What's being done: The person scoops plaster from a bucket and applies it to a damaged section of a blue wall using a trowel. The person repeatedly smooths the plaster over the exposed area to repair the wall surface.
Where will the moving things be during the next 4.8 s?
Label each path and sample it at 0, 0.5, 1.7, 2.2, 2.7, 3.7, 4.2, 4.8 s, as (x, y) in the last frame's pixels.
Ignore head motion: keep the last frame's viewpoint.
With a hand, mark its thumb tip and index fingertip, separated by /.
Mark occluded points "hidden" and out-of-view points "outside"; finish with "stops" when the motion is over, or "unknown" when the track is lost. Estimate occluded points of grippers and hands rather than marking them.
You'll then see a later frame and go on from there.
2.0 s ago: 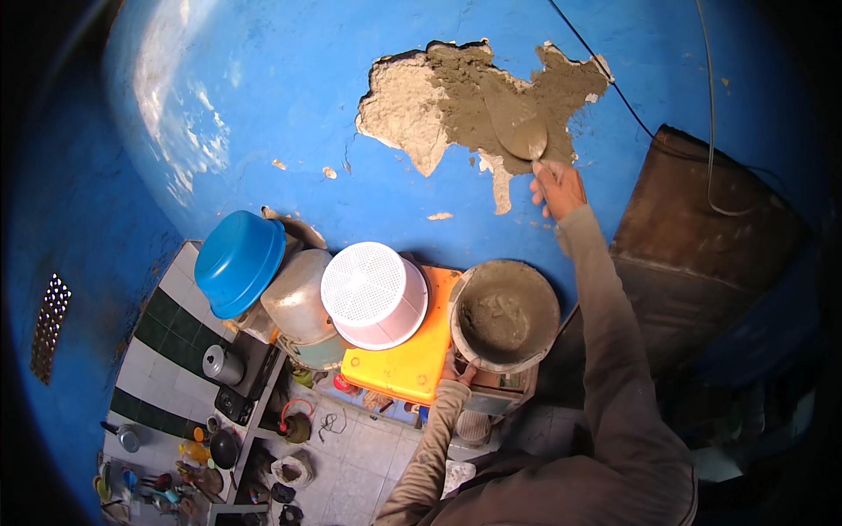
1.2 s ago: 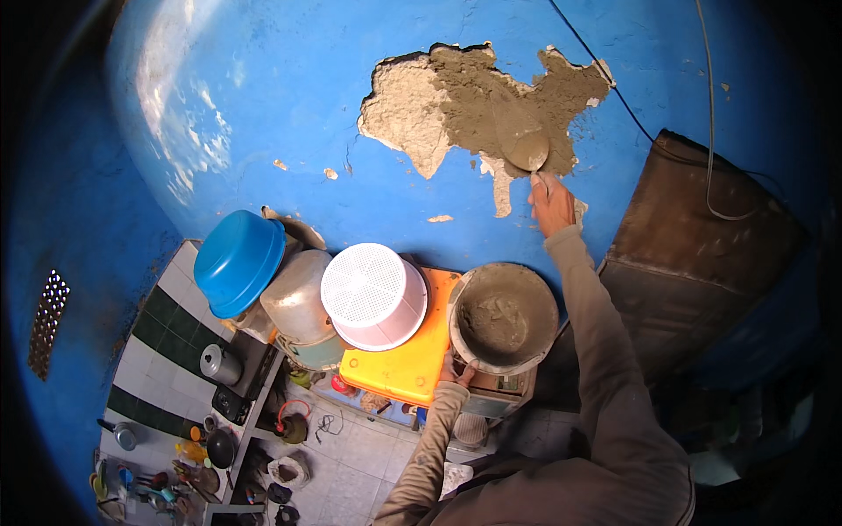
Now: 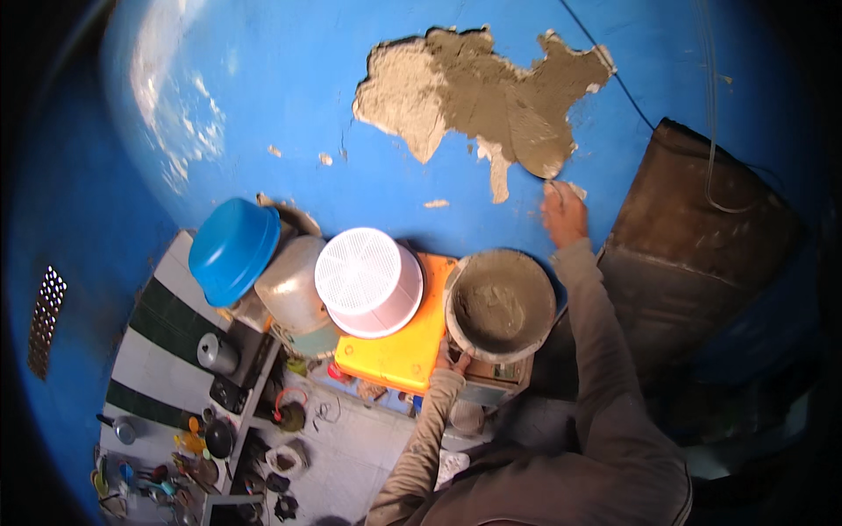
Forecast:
metal plastering trowel: (537, 145) (511, 305) (527, 298) (543, 228) (482, 123) (534, 268) (497, 297) (466, 297)
left hand: (471, 352)/(454, 330) (474, 351)/(458, 329) (472, 353)/(453, 329) (472, 352)/(457, 331) (473, 352)/(457, 331) (489, 341)/(485, 323) (479, 365)/(468, 343) (469, 345)/(455, 331)
right hand: (547, 189)/(545, 185) (549, 299)/(546, 294) (553, 333)/(558, 320) (585, 268)/(586, 249) (551, 168)/(537, 153) (577, 301)/(580, 289) (535, 303)/(527, 293) (494, 309)/(497, 304)

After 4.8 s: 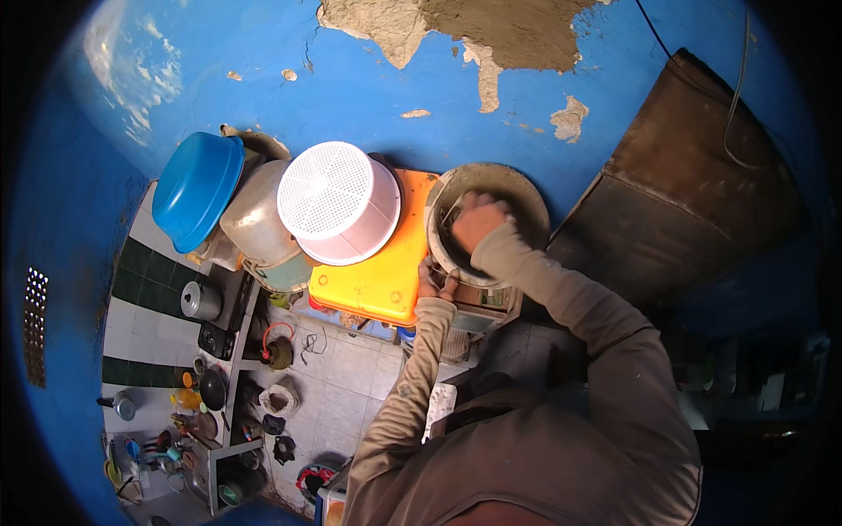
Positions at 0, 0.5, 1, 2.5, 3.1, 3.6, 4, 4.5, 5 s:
metal plastering trowel: (451, 217) (516, 241) (484, 253) (545, 158) outside (522, 188) (496, 208) (496, 210) (494, 257)
left hand: (455, 270)/(439, 254) (463, 282)/(442, 255) (463, 286)/(442, 260) (437, 366)/(431, 354) (411, 386)/(402, 377) (441, 365)/(436, 351) (469, 272)/(451, 256) (467, 280)/(454, 267) (469, 281)/(454, 267)
right hand: (483, 231)/(485, 225) (554, 244)/(546, 233) (518, 278)/(516, 264) (583, 209)/(585, 187) (513, 9)/(500, 6) (589, 215)/(585, 202) (536, 222)/(535, 217) (533, 227)/(534, 218) (524, 259)/(532, 265)

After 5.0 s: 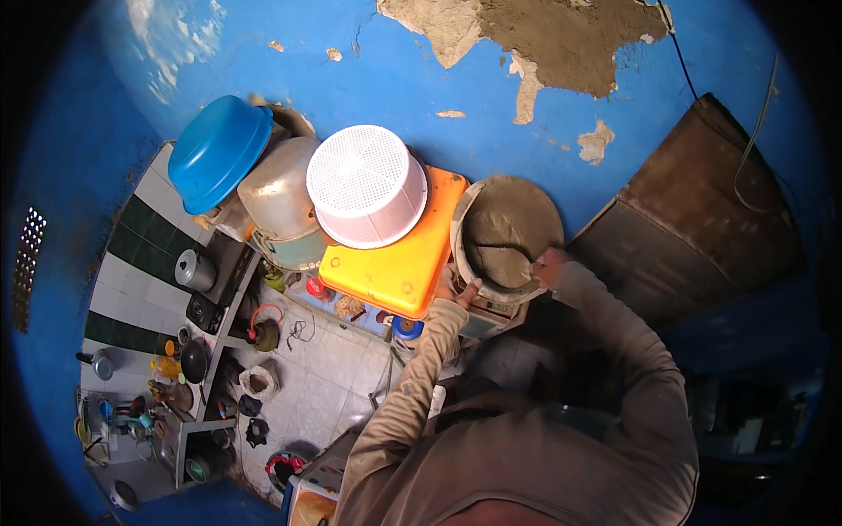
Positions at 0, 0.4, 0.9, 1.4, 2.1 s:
metal plastering trowel: (504, 263) (513, 246) (530, 238) (549, 140) outside
left hand: (478, 282)/(465, 266) (476, 278)/(463, 265) (476, 276)/(461, 262) (448, 316)/(438, 299) (419, 380)/(414, 368)
right hand: (532, 268)/(539, 275) (545, 270)/(547, 278) (564, 263)/(567, 264) (604, 171)/(608, 170) (558, 2)/(545, 6)

